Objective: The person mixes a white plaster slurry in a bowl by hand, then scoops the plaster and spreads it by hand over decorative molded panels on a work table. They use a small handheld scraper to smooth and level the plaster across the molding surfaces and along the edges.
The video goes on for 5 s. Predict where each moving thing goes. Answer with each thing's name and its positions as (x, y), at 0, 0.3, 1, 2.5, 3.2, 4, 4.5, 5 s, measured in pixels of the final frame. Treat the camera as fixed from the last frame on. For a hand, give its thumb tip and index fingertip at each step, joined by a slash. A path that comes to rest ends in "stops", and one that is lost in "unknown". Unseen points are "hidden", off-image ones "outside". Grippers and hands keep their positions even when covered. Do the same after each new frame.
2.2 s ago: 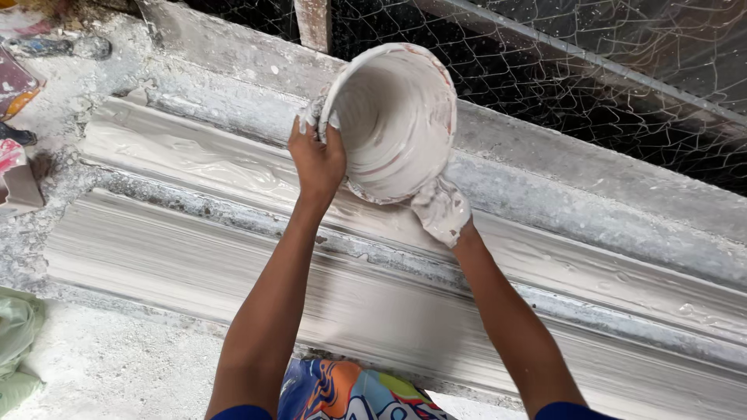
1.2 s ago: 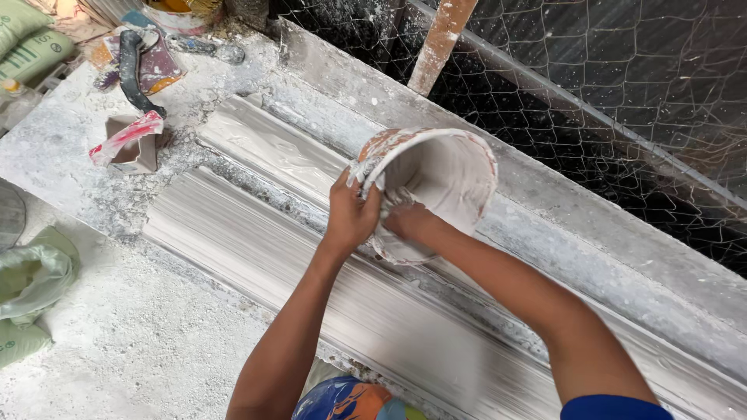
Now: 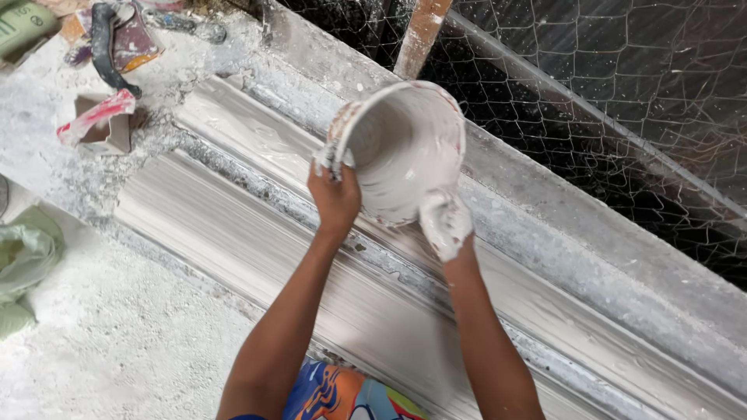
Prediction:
plaster-coated orange bucket: (397, 153) (314, 125) (35, 32) outside stops
red plastic scraper: (97, 117) (97, 117) (97, 117) (97, 117) (119, 127) (120, 122) (141, 87) (158, 97)
left hand: (346, 159)/(345, 147) (248, 150)/(238, 137) outside (111, 175)/(95, 169) (120, 170)/(124, 174) (140, 178)/(147, 173) (187, 144)/(190, 137) (200, 148)/(203, 145)
right hand: (450, 187)/(449, 192) (451, 204)/(456, 209) (261, 74)/(267, 90) (240, 46)/(240, 55) (211, 34)/(212, 42) (238, 90)/(241, 101) (248, 137)/(257, 127) (231, 124)/(233, 115)

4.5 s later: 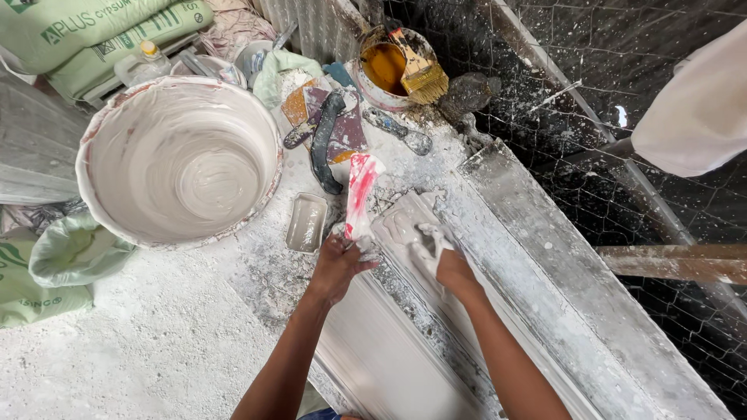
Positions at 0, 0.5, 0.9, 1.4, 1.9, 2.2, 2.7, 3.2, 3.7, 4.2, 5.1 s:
red plastic scraper: (360, 195) (355, 194) (370, 204) (375, 206) (378, 210) (383, 211) (393, 214) (397, 219) (394, 217) (393, 214) (446, 263)
left hand: (363, 244)/(364, 233) (360, 238)/(362, 232) (364, 242)/(359, 245) (363, 244)/(358, 252) (368, 248)/(360, 254) (370, 247)/(363, 251) (374, 250)/(366, 253) (375, 252)/(366, 254) (377, 256)/(366, 255) (377, 255)/(364, 254) (429, 307)/(423, 293)
right hand: (414, 245)/(420, 232) (399, 224)/(402, 214) (397, 220)/(404, 206) (391, 232)/(398, 221) (404, 220)/(418, 208) (409, 216)/(407, 206) (409, 212)/(422, 181) (397, 227)/(419, 181) (393, 229)/(423, 179) (388, 230)/(415, 181) (438, 286)/(470, 237)

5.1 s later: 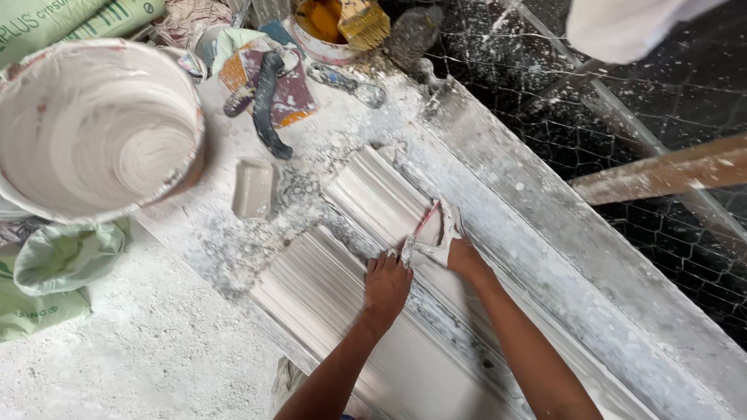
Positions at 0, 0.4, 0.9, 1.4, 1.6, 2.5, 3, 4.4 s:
red plastic scraper: (423, 224) (467, 267) (522, 318) (605, 386) outside outside outside outside
left hand: (410, 271)/(403, 257) (458, 313)/(451, 284) (512, 360)/(507, 346) outside/(585, 397) outside outside outside outside
right hand: (416, 248)/(444, 194) (459, 291)/(488, 238) (520, 342)/(543, 286) (599, 409)/(624, 357) outside/(661, 395) outside outside outside

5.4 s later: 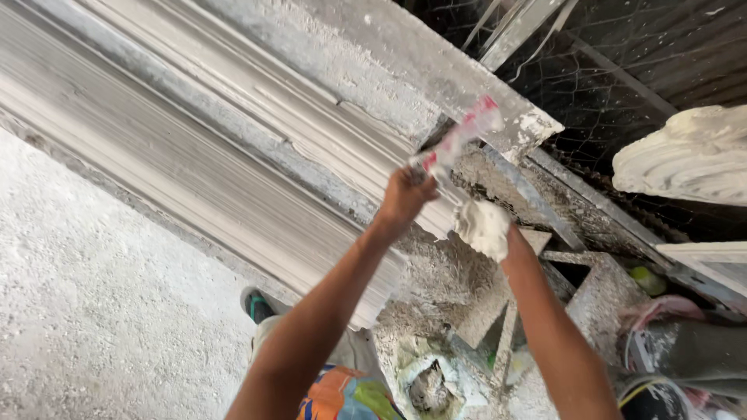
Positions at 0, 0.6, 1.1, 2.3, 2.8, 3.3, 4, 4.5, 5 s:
red plastic scraper: (458, 136) (310, 86) outside outside outside outside outside outside outside
left hand: (438, 180)/(442, 179) (295, 134)/(302, 127) (106, 26)/(119, 22) outside outside outside outside outside outside
right hand: (465, 205)/(454, 207) (411, 174)/(412, 177) (277, 85)/(284, 87) outside outside outside outside outside outside

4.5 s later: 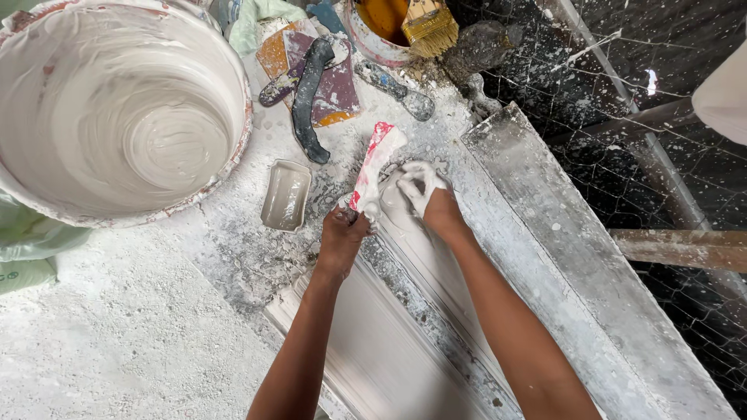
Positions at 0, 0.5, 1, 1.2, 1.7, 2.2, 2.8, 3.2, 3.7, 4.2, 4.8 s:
red plastic scraper: (372, 168) (390, 184) (389, 191) (386, 183) (386, 184) (402, 208) (457, 268) (501, 327) (577, 419) outside outside
left hand: (368, 216)/(371, 214) (367, 217)/(360, 223) (372, 228)/(362, 229) (366, 218)/(354, 220) (365, 218)/(353, 220) (386, 247)/(373, 237) (436, 312)/(433, 303) (482, 371)/(484, 346) outside outside outside
right hand: (402, 184)/(406, 172) (398, 191)/(422, 140) (393, 201)/(421, 145) (386, 190)/(415, 135) (383, 192)/(420, 134) (395, 224)/(429, 165) (449, 286)/(481, 238) (491, 345)/(524, 297) outside/(604, 393) outside outside

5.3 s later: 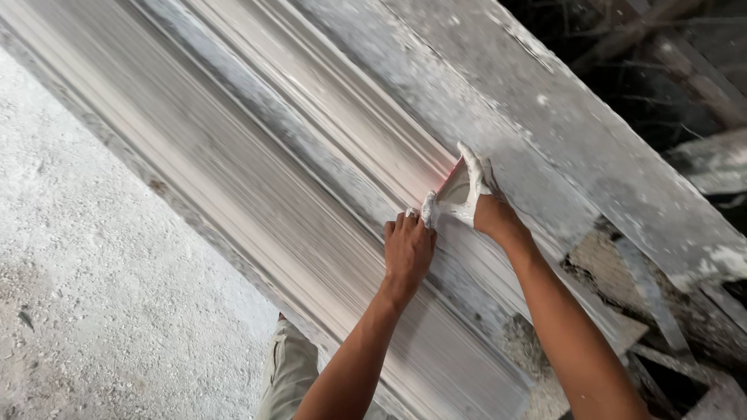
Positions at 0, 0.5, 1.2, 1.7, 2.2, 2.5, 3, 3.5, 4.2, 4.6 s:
red plastic scraper: (446, 182) (519, 253) (579, 318) (594, 349) (616, 407) (631, 396) outside outside outside outside
left hand: (431, 233)/(426, 200) (494, 302)/(499, 265) (543, 362)/(549, 339) (556, 388)/(568, 375) (577, 419)/(571, 403) (583, 410)/(577, 396) outside outside outside outside
right hand: (439, 211)/(464, 145) (510, 279)/(541, 221) (576, 334)/(612, 306) (588, 348)/(584, 318) (596, 356)/(582, 343) (603, 370)/(587, 358) (587, 381)/(571, 372) outside outside outside

